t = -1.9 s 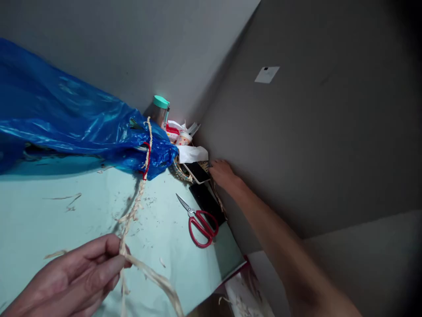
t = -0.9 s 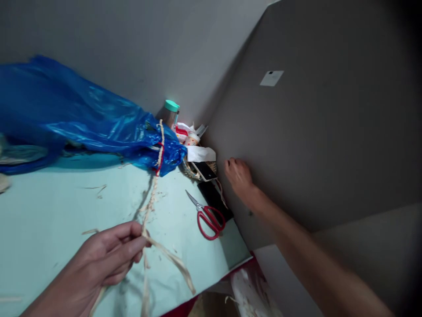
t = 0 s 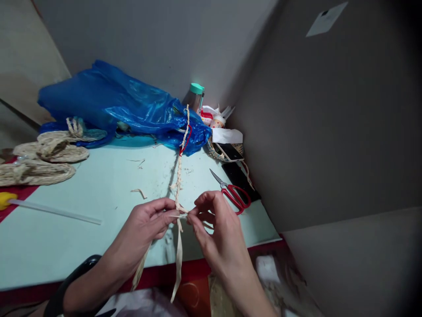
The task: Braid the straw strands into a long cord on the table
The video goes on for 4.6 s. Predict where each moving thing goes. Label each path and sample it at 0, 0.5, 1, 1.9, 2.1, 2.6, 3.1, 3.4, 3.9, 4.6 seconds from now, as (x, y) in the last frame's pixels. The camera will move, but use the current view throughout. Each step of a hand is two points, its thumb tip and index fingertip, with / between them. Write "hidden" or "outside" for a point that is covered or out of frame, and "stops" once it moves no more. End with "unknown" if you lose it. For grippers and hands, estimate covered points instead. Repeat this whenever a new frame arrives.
braided straw cord: (179, 183) (179, 181) (177, 183) (177, 189) (179, 189) (174, 188) (177, 185) (175, 187) (174, 188) (173, 192)
left hand: (184, 209)/(182, 214) (184, 212)/(181, 214) (181, 213)/(179, 219) (181, 224)/(183, 221) (183, 228)/(186, 220) (176, 222)/(178, 207) (171, 221)/(178, 202) (172, 224)/(173, 203) (161, 228)/(164, 219) (162, 259)/(173, 244)
right hand: (196, 214)/(198, 209) (194, 217)/(194, 214) (191, 230)/(184, 233) (184, 264)/(170, 254) (186, 261)/(172, 247) (175, 231)/(174, 212) (180, 228)/(177, 238) (177, 228)/(172, 235) (172, 228)/(164, 237) (171, 229)/(165, 235)

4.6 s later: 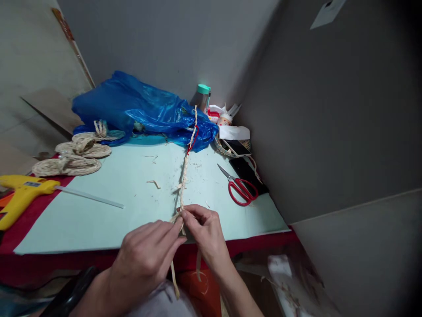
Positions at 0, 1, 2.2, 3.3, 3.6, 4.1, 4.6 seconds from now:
left hand: (175, 235)/(185, 224) (188, 211)/(190, 220) (180, 212)/(178, 197) (177, 221)/(177, 223) (188, 214)/(186, 220) (187, 218)/(181, 228) (184, 216)/(183, 223)
right hand: (182, 211)/(177, 217) (192, 227)/(182, 227) (180, 213)/(176, 226) (180, 218)/(173, 220) (186, 217)/(175, 218) (194, 230)/(186, 237) (177, 246)/(178, 229)

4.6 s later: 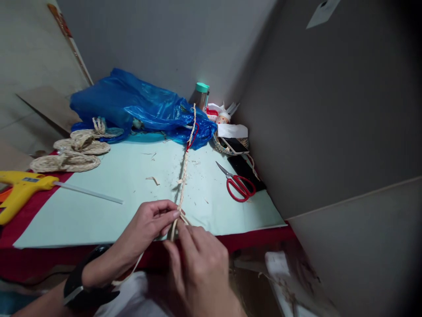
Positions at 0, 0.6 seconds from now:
braided straw cord: (183, 180) (186, 168)
right hand: (177, 239)/(177, 222) (180, 197)/(175, 203)

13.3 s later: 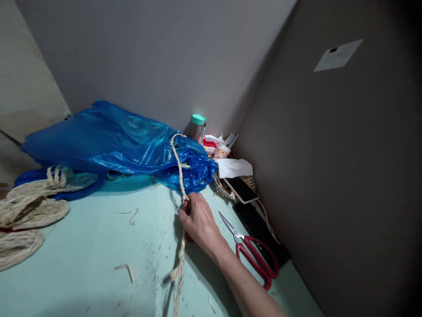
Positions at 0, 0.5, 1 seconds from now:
red wire tie: (187, 210) (185, 216) (194, 201)
right hand: (184, 210)/(185, 209) (198, 225)/(187, 195) (201, 192)/(203, 181)

